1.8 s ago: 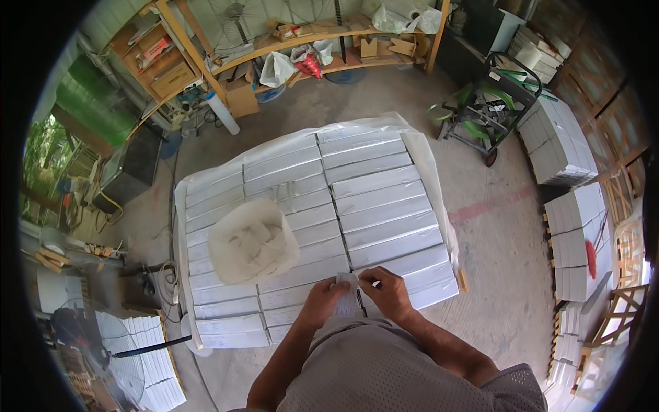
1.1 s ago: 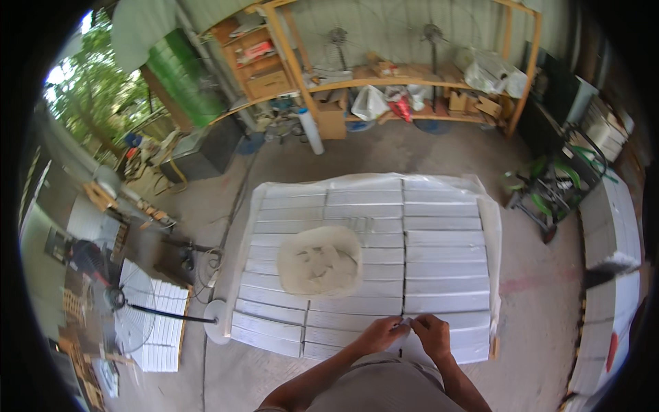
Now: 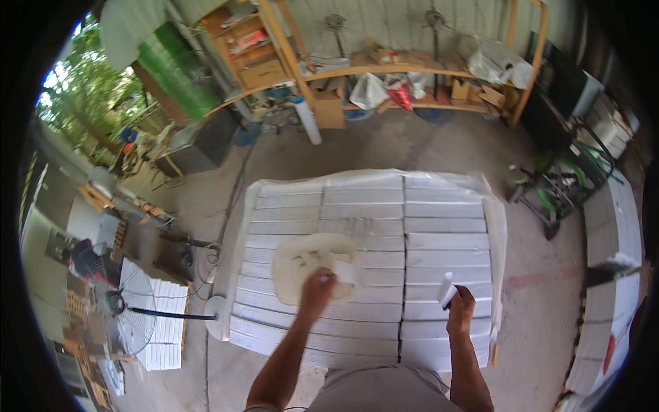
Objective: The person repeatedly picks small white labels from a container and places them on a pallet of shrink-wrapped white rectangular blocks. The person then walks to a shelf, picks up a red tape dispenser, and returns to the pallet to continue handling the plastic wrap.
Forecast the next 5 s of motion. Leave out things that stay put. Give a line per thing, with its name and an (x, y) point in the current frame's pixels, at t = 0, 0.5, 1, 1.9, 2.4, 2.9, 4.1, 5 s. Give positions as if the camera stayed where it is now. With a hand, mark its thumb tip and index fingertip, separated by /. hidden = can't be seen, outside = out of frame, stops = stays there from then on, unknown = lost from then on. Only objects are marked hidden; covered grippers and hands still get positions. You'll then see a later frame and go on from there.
small white printed label: (447, 289) (427, 286) (429, 262) (425, 195) stops
left hand: (334, 276)/(334, 278) (389, 276)/(385, 279) (416, 265)/(411, 269) (414, 193)/(409, 194) (415, 196)/(408, 195) (411, 204)/(411, 195) (396, 310)/(418, 326) (406, 341)/(408, 342)
right hand: (456, 289)/(449, 289) (438, 287)/(443, 290) (444, 260)/(447, 265) (436, 200)/(439, 202) (438, 200)/(442, 198) (430, 207)/(436, 194) (406, 332)/(408, 333) (418, 341)/(414, 342)

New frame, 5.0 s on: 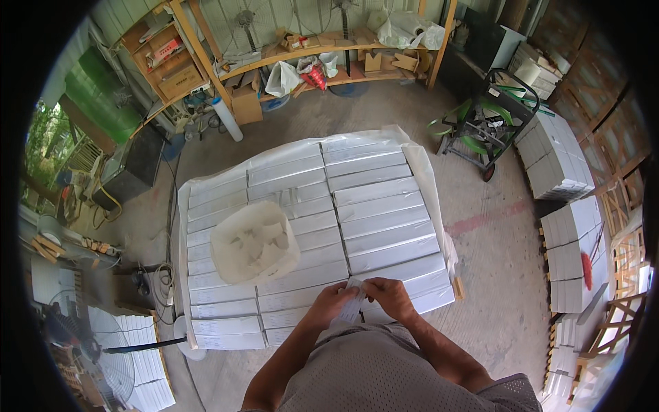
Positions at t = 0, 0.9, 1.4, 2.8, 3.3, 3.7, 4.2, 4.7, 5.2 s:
small white printed label: (352, 298) (351, 295) (354, 292) (352, 248) (382, 233) (361, 223) (359, 199) (346, 165) (346, 164)
white label backing paper: hidden hidden hidden (342, 263) (247, 238) hidden hidden hidden hidden
left hand: (356, 289)/(360, 292) (353, 289)/(358, 291) (354, 287)/(355, 291) (327, 267)/(328, 269) (251, 243)/(246, 240) (355, 233)/(347, 244) (343, 213)/(342, 219) (332, 170)/(330, 174) (333, 171)/(328, 174)
right hand: (367, 285)/(365, 290) (364, 287)/(361, 288) (364, 287)/(364, 284) (365, 253)/(363, 255) (391, 237)/(389, 238) (372, 230)/(374, 229) (375, 207)/(374, 213) (359, 169)/(362, 171) (358, 172)/(360, 173)

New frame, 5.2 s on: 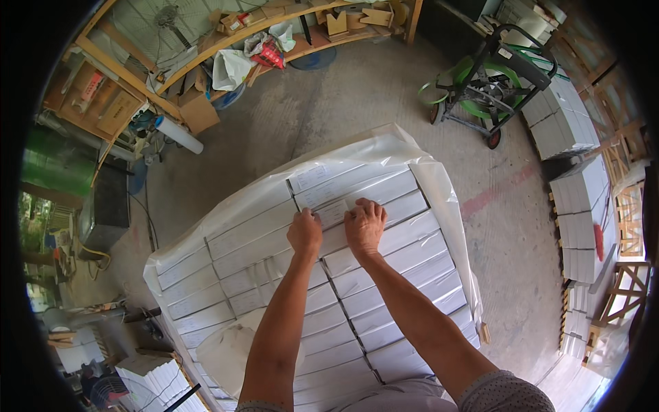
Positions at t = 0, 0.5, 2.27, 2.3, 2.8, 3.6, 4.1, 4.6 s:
left hand: (315, 214)/(310, 216) (315, 222)/(306, 217) (362, 388)/(383, 379) (362, 389)/(383, 380) (359, 390)/(373, 383) (374, 390)/(380, 383) (373, 397)/(377, 390) (374, 398)/(372, 390)
right hand: (350, 213)/(353, 213) (357, 210)/(359, 202) (386, 385)/(382, 377) (386, 386)/(382, 378) (397, 383)/(394, 378) (387, 391)/(385, 382) (390, 396)/(381, 391) (384, 391)/(381, 384)

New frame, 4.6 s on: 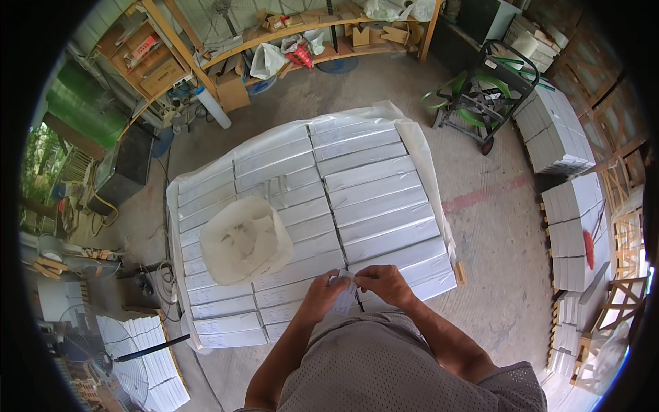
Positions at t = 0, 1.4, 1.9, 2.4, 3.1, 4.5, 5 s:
small white printed label: (345, 289) (342, 278) (355, 283) (359, 249) (356, 227) (340, 169) (340, 166)
white label backing paper: hidden hidden hidden (339, 253) (262, 218) hidden hidden
left hand: (349, 280)/(348, 281) (340, 271)/(344, 274) (340, 269)/(348, 264) (329, 259)/(326, 256) (279, 227)/(275, 226) (328, 169)/(321, 172) (325, 171)/(320, 164)
right hand: (359, 279)/(358, 278) (355, 270)/(356, 266) (364, 263)/(362, 265) (366, 235)/(366, 244) (367, 224)/(369, 225) (354, 169)/(358, 170) (357, 170)/(361, 160)

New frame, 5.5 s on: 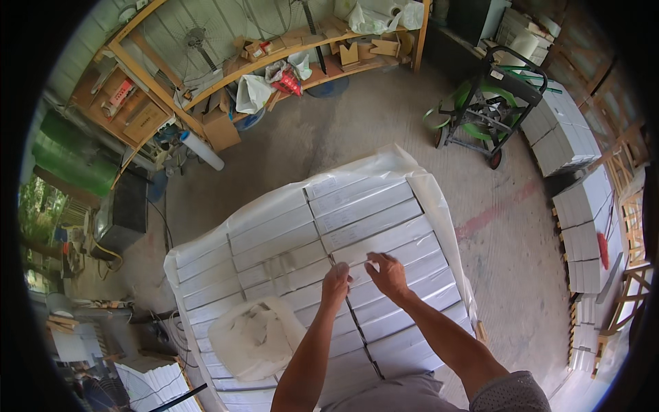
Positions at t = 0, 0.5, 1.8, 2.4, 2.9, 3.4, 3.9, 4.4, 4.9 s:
small white printed label: hidden (353, 353) (365, 380) (363, 380) (365, 375) (364, 371) (366, 370) (371, 364) (369, 330)
stack of white labels: hidden (350, 361) (359, 388) (358, 388) hidden hidden hidden hidden hidden
left hand: (347, 265)/(348, 265) (340, 326)/(371, 331) (367, 372)/(374, 367) (366, 372)/(371, 369) (370, 371)/(369, 370) (363, 368)/(368, 367) (363, 366)/(362, 368) (365, 362)/(364, 354) (327, 360)/(327, 357)
right hand: (368, 267)/(372, 256) (362, 343)/(360, 334) (382, 370)/(376, 368) (379, 370)/(376, 367) (377, 367)/(378, 361) (379, 362)/(380, 356) (376, 359)/(379, 354) (370, 357)/(373, 354) (384, 334)/(381, 336)

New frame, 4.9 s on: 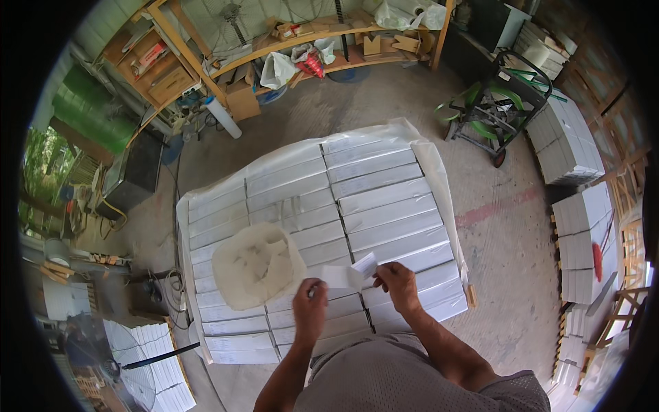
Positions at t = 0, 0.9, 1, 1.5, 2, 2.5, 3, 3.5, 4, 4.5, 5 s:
small white printed label: (366, 266) (370, 237) (370, 235) (375, 221) (373, 216) (372, 216) (365, 204) stops
left hand: (324, 286)/(324, 285) (365, 250)/(354, 259) (361, 246)/(353, 252) (359, 223)/(365, 238) (370, 231)/(360, 227) (365, 232)/(362, 222) (349, 211)/(350, 207) (348, 208)/(347, 202) (346, 210)/(344, 202) (348, 226)/(343, 219) (348, 259)/(373, 270)
right hand: (380, 270)/(377, 274) (382, 240)/(387, 241) (383, 238)/(386, 241) (385, 225)/(388, 229) (383, 222)/(386, 225) (385, 220)/(384, 225) (379, 208)/(379, 215) (375, 205)/(379, 209) (377, 207)/(385, 203) (380, 218)/(380, 210) (360, 282)/(356, 272)

